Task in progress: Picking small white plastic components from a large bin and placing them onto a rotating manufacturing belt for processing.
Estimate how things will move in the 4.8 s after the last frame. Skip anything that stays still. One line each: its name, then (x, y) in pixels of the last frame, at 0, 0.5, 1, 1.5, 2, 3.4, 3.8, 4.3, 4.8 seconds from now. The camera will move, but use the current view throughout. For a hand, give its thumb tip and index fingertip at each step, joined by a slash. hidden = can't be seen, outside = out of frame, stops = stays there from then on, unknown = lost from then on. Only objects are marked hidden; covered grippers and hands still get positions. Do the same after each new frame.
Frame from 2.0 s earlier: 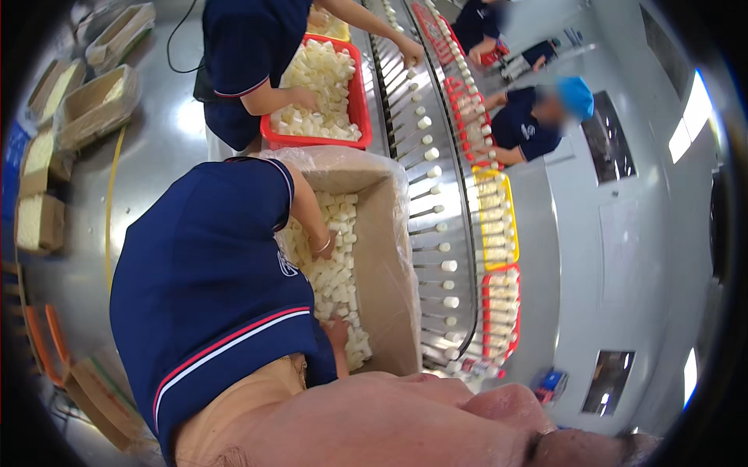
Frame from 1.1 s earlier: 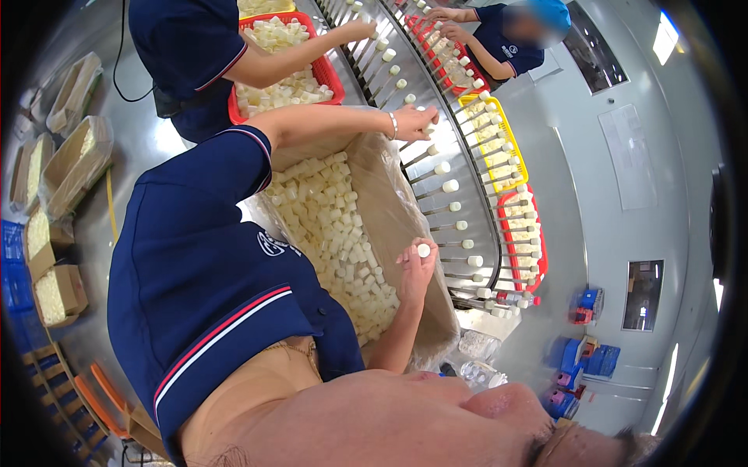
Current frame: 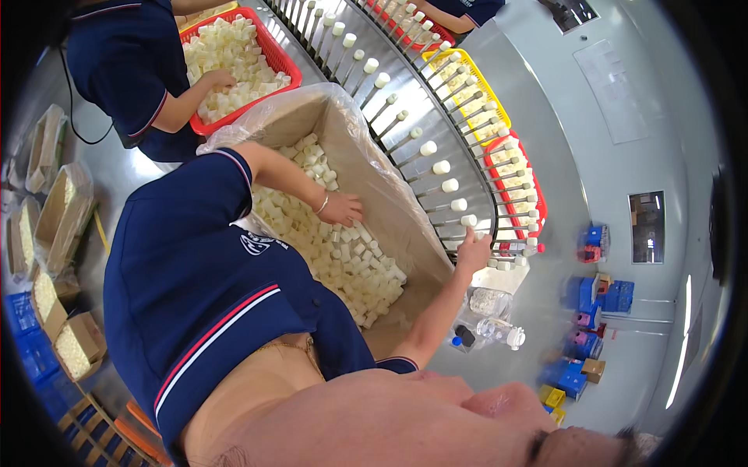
small white plastic cap: hidden hidden hidden (396, 137) (383, 111) hidden hidden hidden hidden
small white plastic cap: hidden hidden hidden (373, 155) (365, 127) (417, 192) (413, 169) (431, 150) hidden
small white plastic cap: hidden hidden hidden (406, 197) (452, 181) hidden hidden hidden hidden
left hand: (336, 226)/(350, 227) (299, 229)/(310, 218) (344, 233)/(343, 228) (400, 145)/(407, 143) (392, 115)/(397, 115) (439, 206)/(430, 195) (416, 184)/(428, 182) (429, 156)/(446, 142) (439, 208)/(460, 200)
right hand: (471, 229)/(485, 238) (353, 243)/(358, 227) (339, 263)/(343, 253) (401, 198)/(401, 188) (461, 174)/(457, 171) (432, 203)/(454, 193) (468, 210)/(472, 212) (397, 232)/(399, 227) (317, 260)/(326, 244)

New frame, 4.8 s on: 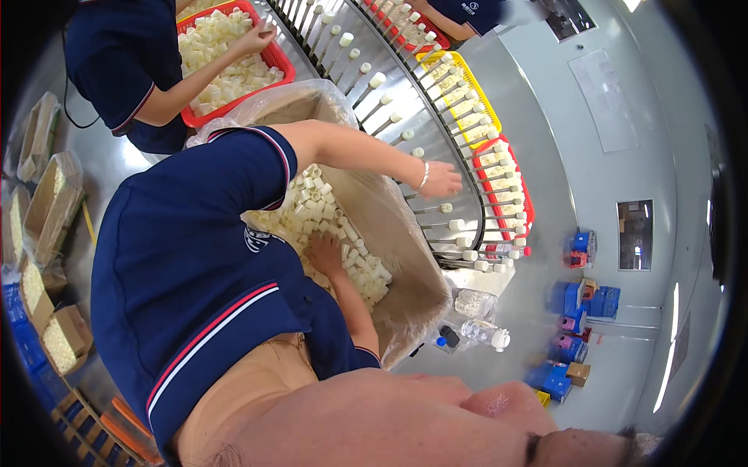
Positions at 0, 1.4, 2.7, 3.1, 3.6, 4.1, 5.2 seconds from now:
small white plastic cap: hidden hidden (375, 79) (359, 54) hidden hidden hidden
small white plastic cap: hidden hidden (395, 187) (435, 194) (453, 201) hidden hidden
left hand: (428, 204)/(449, 197) (321, 220)/(316, 216) (380, 86)/(384, 76) (382, 89)/(388, 78) (396, 163)/(417, 160) (292, 228)/(312, 220) (387, 186)/(395, 183)
right hand: (306, 253)/(315, 237) (416, 150)/(437, 151) (397, 191)/(402, 182) (427, 194)/(437, 185) (443, 201)/(462, 197) (323, 258)/(330, 236) (399, 215)/(390, 204)

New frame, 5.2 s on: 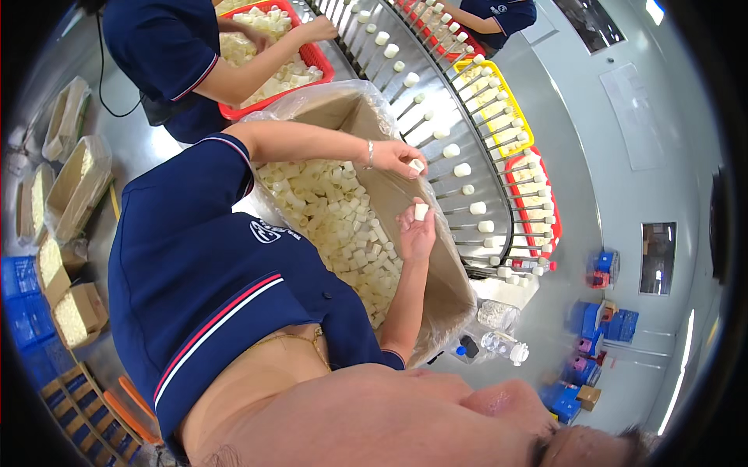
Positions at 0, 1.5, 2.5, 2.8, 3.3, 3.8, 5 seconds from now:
small white plastic cap: (421, 211) (483, 221) hidden hidden hidden hidden hidden
small white plastic cap: hidden hidden hidden (412, 152) (445, 138) (467, 179) (452, 142)
small white plastic cap: hidden hidden hidden (365, 227) (402, 209) (480, 203) hidden
left hand: (413, 181)/(421, 177) (363, 222)/(381, 225) (347, 208)/(361, 211) (410, 151)/(423, 156) (443, 144)/(456, 133) (454, 178)/(467, 172) (450, 149)/(459, 140)
right hand: (423, 210)/(415, 199) (472, 213)/(497, 219) (358, 249)/(367, 236) (361, 232)/(364, 230) (399, 210)/(402, 200) (478, 203)/(489, 201) (442, 247)/(446, 237)

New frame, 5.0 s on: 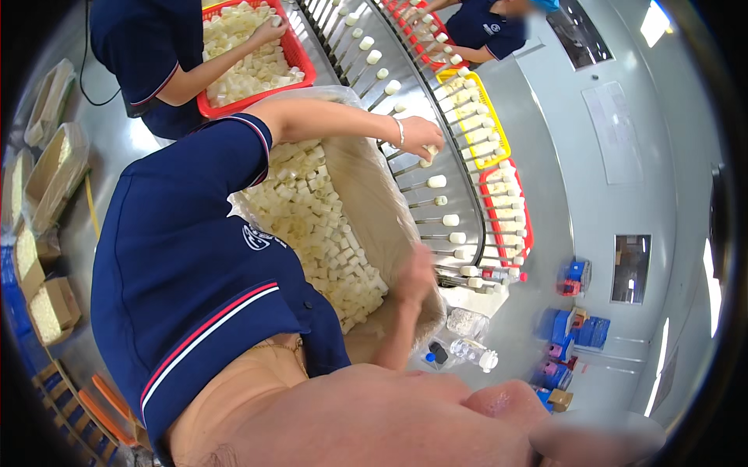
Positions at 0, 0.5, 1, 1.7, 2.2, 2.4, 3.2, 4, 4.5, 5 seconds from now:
small white plastic cap: (429, 153) (446, 141) (431, 116) hidden hidden hidden hidden hidden hidden hidden
small white plastic cap: hidden hidden hidden (442, 207) (432, 171) (436, 182) hidden hidden hidden hidden
small white plastic cap: hidden hidden hidden hidden hidden hidden (441, 187) (435, 167) hidden hidden
small white plastic cap: hidden hidden hidden hidden hidden hidden (376, 192) (396, 155) (413, 148) (413, 137)
small white plastic cap: hidden hidden hidden hidden hidden hidden (359, 195) (365, 170) (395, 171) (449, 187)
left hand: (427, 160)/(436, 151) (448, 153)/(459, 144) (418, 145)/(423, 132) (342, 230)/(363, 232) (291, 224)/(304, 217) (301, 229)/(310, 221) (393, 179)/(393, 195) (402, 142)/(406, 161) (417, 150)/(424, 152) (414, 149)/(425, 138)
right hand: (412, 256)/(417, 246) (312, 263)/(327, 246) (311, 259)/(319, 250) (437, 204)/(445, 195) (428, 171)/(441, 168) (430, 181)/(446, 177) (436, 185)/(444, 174) (425, 167)/(441, 162) (391, 175)/(403, 159) (441, 183)/(451, 177)

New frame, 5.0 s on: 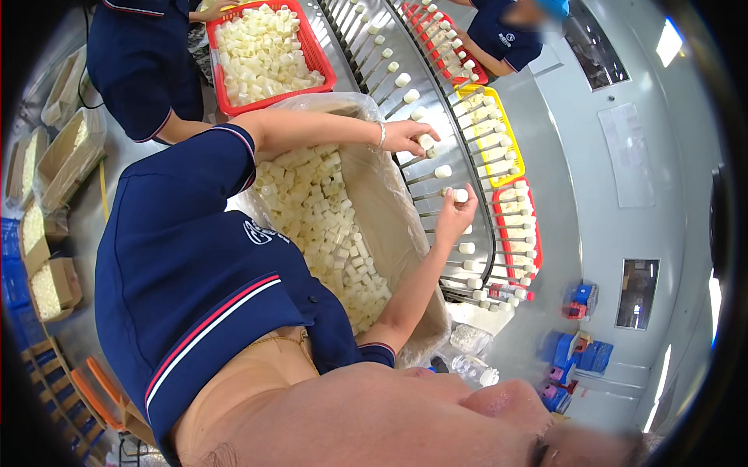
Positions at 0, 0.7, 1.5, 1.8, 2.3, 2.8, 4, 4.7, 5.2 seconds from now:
small white plastic cap: (425, 141) (456, 199) hidden hidden hidden hidden hidden hidden hidden
small white plastic cap: (459, 195) (474, 254) hidden hidden hidden hidden hidden hidden hidden
small white plastic cap: hidden hidden hidden hidden hidden (371, 216) (433, 171) (449, 204) (432, 162)
small white plastic cap: hidden hidden hidden hidden hidden (427, 251) (473, 249) hidden hidden
small white plastic cap: hidden hidden hidden hidden hidden hidden hidden (478, 286) (472, 240)
left hand: (426, 153)/(437, 143) (449, 206)/(456, 196) (355, 244)/(380, 245) (299, 219)/(318, 217) (295, 229)/(309, 228) (394, 219)/(400, 222) (431, 182)/(441, 170) (448, 217)/(455, 210) (430, 175)/(434, 166)
right hand: (451, 190)/(462, 185) (470, 250)/(482, 247) (372, 263)/(380, 254) (346, 294)/(359, 283) (328, 290)/(333, 286) (425, 259)/(431, 242) (469, 241)/(480, 247) (477, 278)/(485, 278) (465, 237)/(482, 234)

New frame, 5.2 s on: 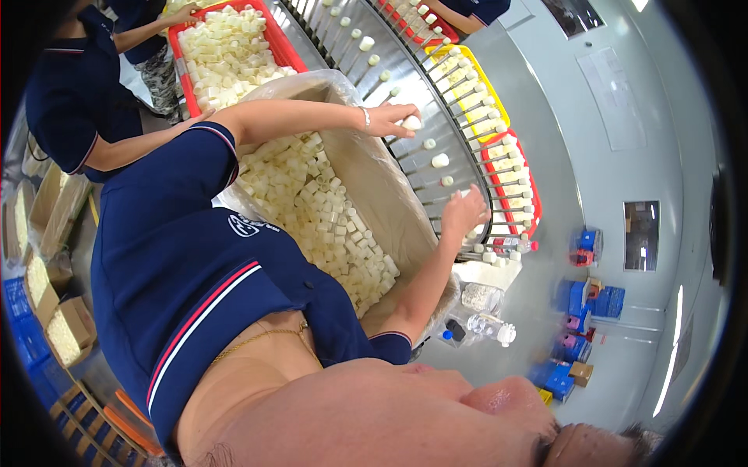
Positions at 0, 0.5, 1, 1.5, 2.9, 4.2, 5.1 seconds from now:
small white plastic cap: (411, 123) (385, 69) hidden hidden hidden hidden hidden
small white plastic cap: (465, 195) (475, 219) hidden hidden hidden hidden hidden
small white plastic cap: hidden (422, 98) (439, 130) hidden hidden hidden hidden
small white plastic cap: hidden hidden hidden hidden (384, 192) (464, 204) (457, 183)
left hand: (411, 135)/(414, 125) (420, 109)/(426, 97) (433, 146)/(442, 133) (448, 196)/(459, 195) (314, 217)/(331, 214) (433, 168)/(440, 159) (294, 211)/(318, 206)
right hand: (458, 193)/(474, 187) (466, 217)/(485, 216) (349, 239)/(353, 229) (333, 272)/(345, 256) (373, 194)/(382, 180) (461, 203)/(468, 199) (451, 180)/(465, 180)

